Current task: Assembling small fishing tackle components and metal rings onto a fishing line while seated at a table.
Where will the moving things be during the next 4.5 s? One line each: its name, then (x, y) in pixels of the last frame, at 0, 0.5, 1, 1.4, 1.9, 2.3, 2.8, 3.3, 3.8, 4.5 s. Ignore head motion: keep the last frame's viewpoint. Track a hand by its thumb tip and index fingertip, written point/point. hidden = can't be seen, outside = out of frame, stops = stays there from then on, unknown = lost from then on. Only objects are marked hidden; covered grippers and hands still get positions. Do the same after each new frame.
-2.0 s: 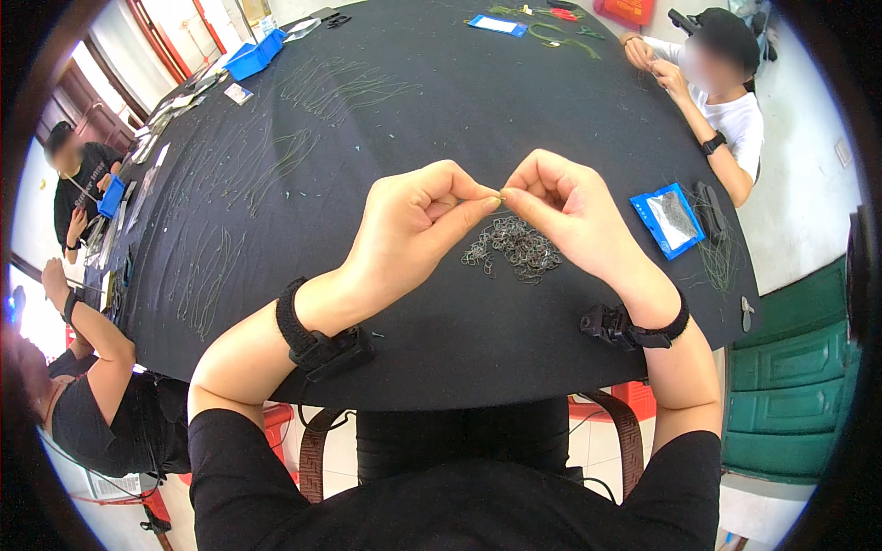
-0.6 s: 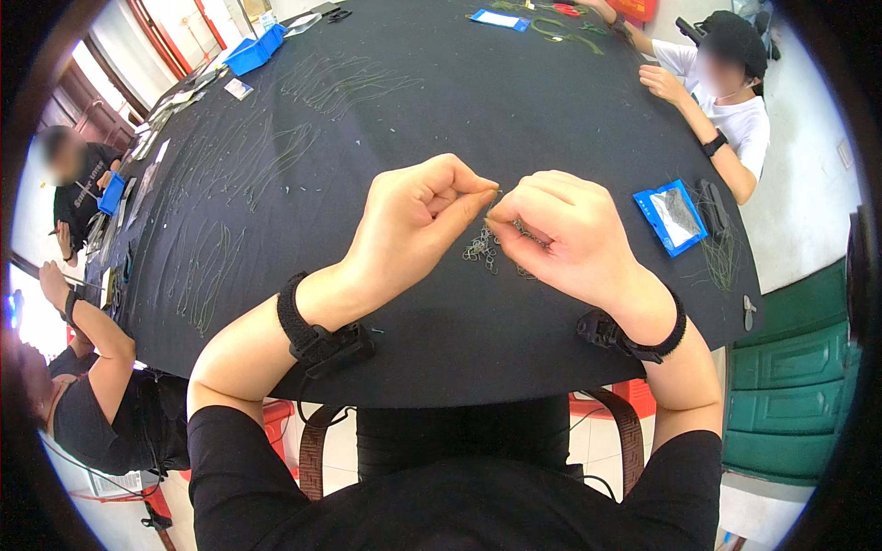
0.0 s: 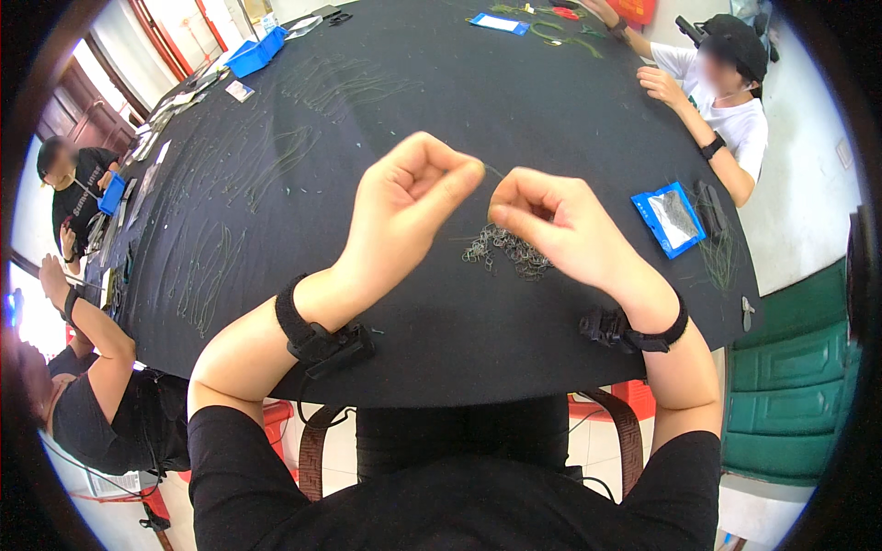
thin green fishing line: (498, 174) (443, 181) (491, 155) (504, 188) (553, 118) (552, 193) (553, 166) (551, 161) (509, 199) (512, 194)
left hand: (472, 173)/(468, 174) (398, 103)/(406, 104) (465, 156)/(469, 163) (495, 185)/(493, 196) (460, 152)/(463, 161) (482, 174)/(481, 182) (485, 173)/(483, 181) (488, 179)/(487, 183) (499, 207)/(492, 206) (499, 203)/(493, 201)
right hand: (502, 212)/(505, 214) (495, 275)/(480, 267) (511, 194)/(511, 154) (513, 194)/(519, 192) (666, 99)/(655, 89) (610, 119)/(588, 110) (643, 117)/(652, 151) (611, 134)/(612, 118) (518, 212)/(524, 207) (523, 199)/(525, 201)

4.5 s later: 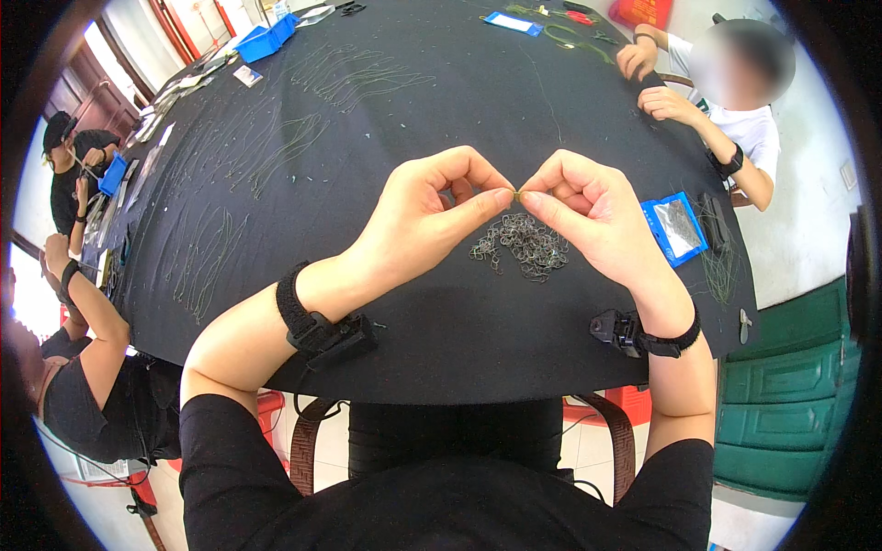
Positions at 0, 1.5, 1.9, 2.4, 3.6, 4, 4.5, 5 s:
thin green fishing line: (517, 193) (519, 192) (520, 198) (519, 191) (513, 180) (483, 227) (514, 284) (526, 188)
left hand: (504, 202)/(497, 199) (504, 205)/(502, 205) (510, 206)/(510, 208) (496, 197)/(497, 190) (482, 158)/(485, 166) (479, 162)/(482, 166) (506, 222)/(497, 219) (492, 220)/(493, 208)
right hand: (528, 199)/(530, 201) (529, 203)/(533, 199) (531, 206)/(531, 204) (532, 205)/(532, 197) (531, 199)/(538, 193) (521, 269)/(522, 266) (528, 214)/(531, 209) (550, 184)/(551, 183)

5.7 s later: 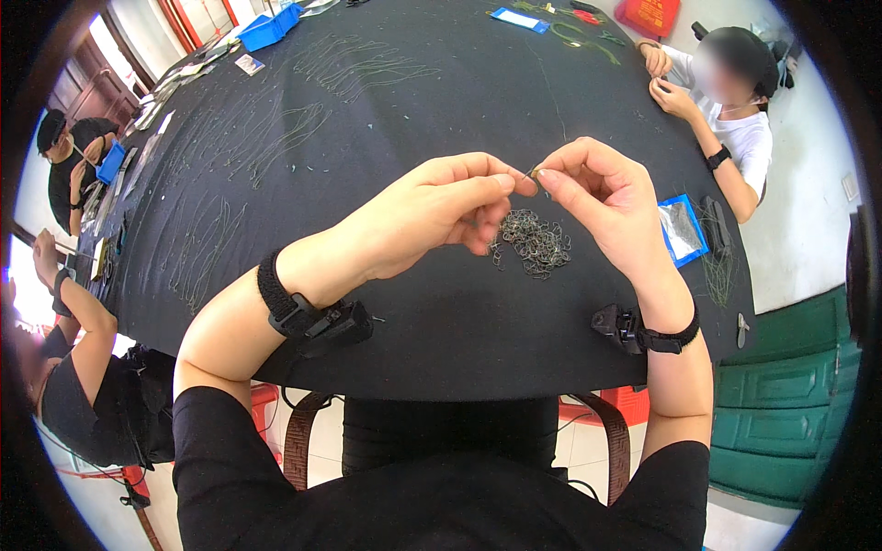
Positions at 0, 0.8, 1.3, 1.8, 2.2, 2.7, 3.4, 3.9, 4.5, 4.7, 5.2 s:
thin green fishing line: (537, 176) (414, 162) (430, 227) (504, 205) (506, 207) (498, 207) (509, 197) (515, 211) (514, 211) (518, 208) (519, 193)
small metal fishing hook: hidden hidden hidden hidden hidden (536, 204) (523, 198) (521, 209) stops
left hand: (510, 183)/(529, 193) (378, 44)/(376, 32) (493, 185)/(483, 194) (494, 203)/(491, 215) (492, 203)/(490, 214) (489, 200)/(487, 212) (495, 195)/(497, 207) (513, 217)/(505, 228) (513, 219)/(508, 224) (513, 217)/(507, 222) (513, 207)/(507, 215)
right hand: (548, 178)/(544, 177) (566, 206)/(569, 199) (563, 226)/(566, 219) (558, 226)/(560, 220) (553, 214)/(554, 207) (547, 205)/(543, 198) (548, 203)/(537, 191) (541, 207)/(522, 173) (533, 207)/(528, 182) (536, 206)/(541, 196) (540, 198)/(548, 192)

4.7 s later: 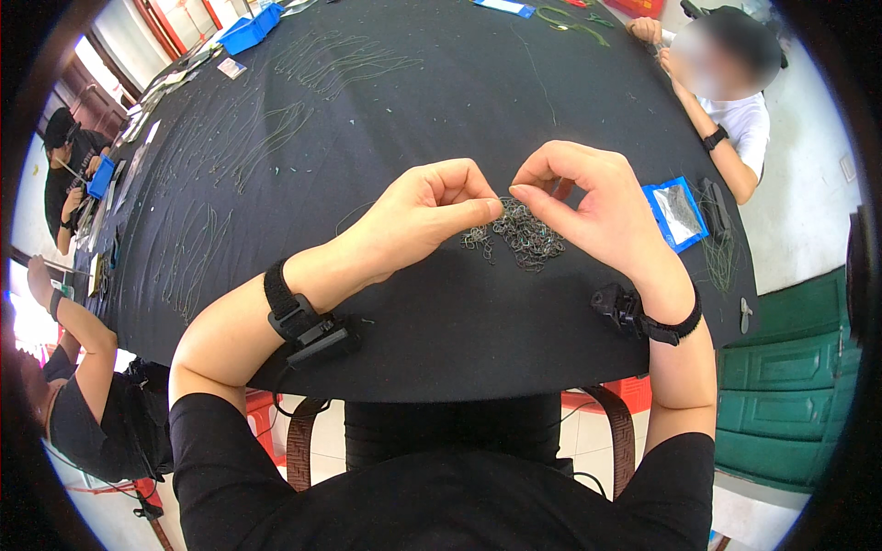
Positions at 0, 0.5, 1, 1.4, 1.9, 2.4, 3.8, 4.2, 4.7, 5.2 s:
left hand: (499, 207)/(494, 213) (498, 197)/(493, 205) (496, 189)/(492, 201) (495, 188)/(494, 199) (493, 189)/(494, 197) (488, 192)/(495, 208) (488, 182)/(487, 196) stops
right hand: (523, 195)/(528, 184) (526, 186)/(535, 179) (518, 208)/(521, 201) (525, 196)/(528, 190) (522, 208)/(531, 199) (513, 202)/(519, 194) (510, 202)/(514, 186) (513, 199)/(518, 187) (515, 196)/(515, 184) (517, 186)/(519, 164)

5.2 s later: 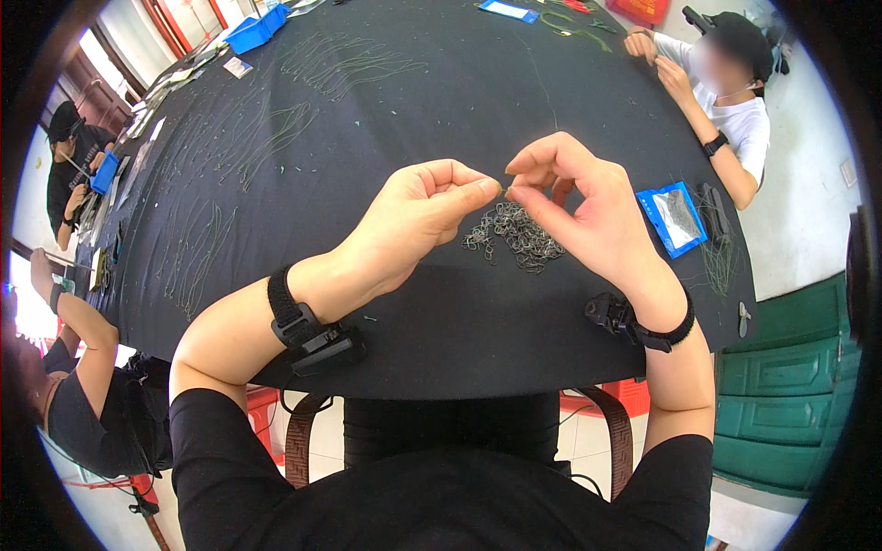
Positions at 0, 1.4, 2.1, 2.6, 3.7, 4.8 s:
thin green fishing line: (504, 189) (516, 171) (559, 192) (487, 264) (511, 196) (515, 182)
small metal fishing hook: hidden (485, 159) (494, 182) hidden hidden hidden
left hand: (494, 185)/(492, 194) (474, 145)/(479, 154) (485, 170)/(486, 179) (501, 191)/(500, 197) (501, 200)/(501, 206) (494, 193)/(493, 197)
right hand: (520, 190)/(523, 169) (565, 142)/(549, 174) (613, 122)/(585, 118) (539, 182)/(524, 162) (531, 195)/(528, 190) (534, 185)/(542, 185)

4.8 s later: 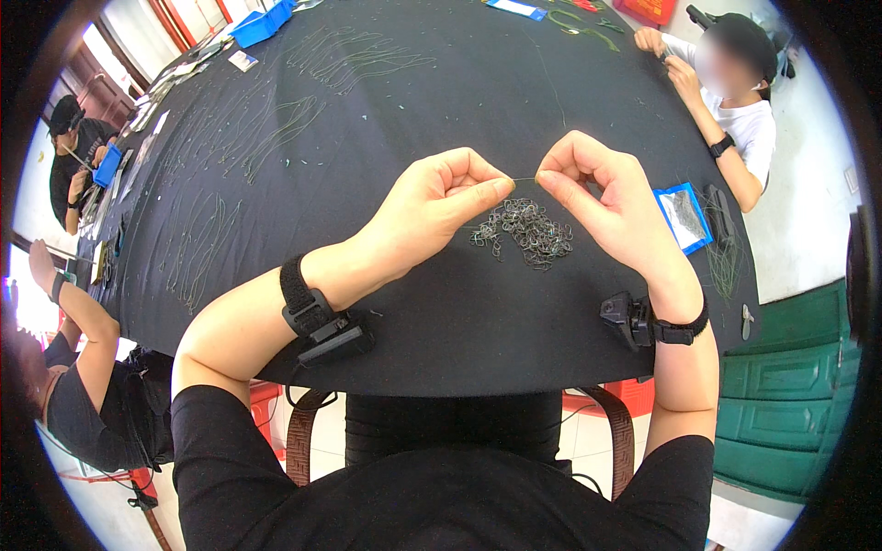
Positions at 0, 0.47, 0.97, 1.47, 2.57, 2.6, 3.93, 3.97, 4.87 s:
thin green fishing line: (525, 179) (524, 186) (524, 191) (520, 196) (518, 199) (517, 199) (506, 194) (510, 194) (501, 180)
left hand: (503, 189)/(502, 194) (506, 193)/(510, 194) (510, 195)/(511, 195) (508, 196)/(507, 201) (510, 200)/(496, 207) (510, 201)/(496, 207) (497, 185)/(489, 191) (499, 189)/(490, 195) (491, 169)/(478, 177)
right hand: (544, 182)/(552, 182) (538, 188)/(546, 188) (537, 193)/(543, 191) (527, 208)/(535, 196) (530, 208)/(538, 203) (529, 210)/(538, 204) (526, 210)/(535, 203) (527, 206)/(536, 199) (512, 205)/(523, 208)

